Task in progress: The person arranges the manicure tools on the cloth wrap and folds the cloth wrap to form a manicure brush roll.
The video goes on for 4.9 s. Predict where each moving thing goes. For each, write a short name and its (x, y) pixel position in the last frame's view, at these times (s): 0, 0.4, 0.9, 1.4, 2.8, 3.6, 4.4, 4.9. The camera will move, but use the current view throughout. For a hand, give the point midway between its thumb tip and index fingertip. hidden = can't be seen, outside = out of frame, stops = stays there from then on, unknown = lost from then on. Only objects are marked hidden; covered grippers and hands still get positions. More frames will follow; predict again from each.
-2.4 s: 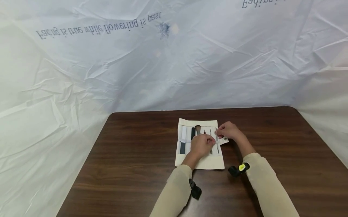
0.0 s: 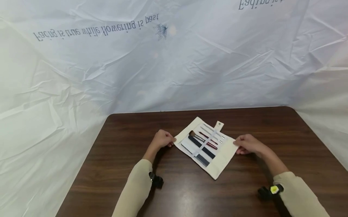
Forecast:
silver metal cuticle pusher: (214, 132) (202, 127) (198, 132) (198, 132) (198, 132) (198, 132) hidden hidden
left hand: (176, 142) (176, 163) (183, 157) (184, 156) (185, 153) (182, 143) (193, 140) (202, 146)
right hand: (235, 146) (227, 127) (228, 141) (231, 160) (228, 150) (231, 142) (231, 138) (220, 131)

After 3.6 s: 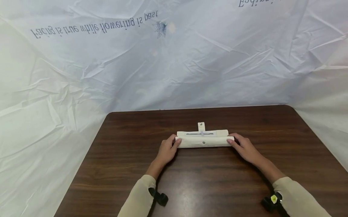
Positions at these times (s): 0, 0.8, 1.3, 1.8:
left hand: (181, 141) (192, 138) (202, 144) (201, 143)
right hand: (229, 139) (229, 135) (218, 129) (206, 130)

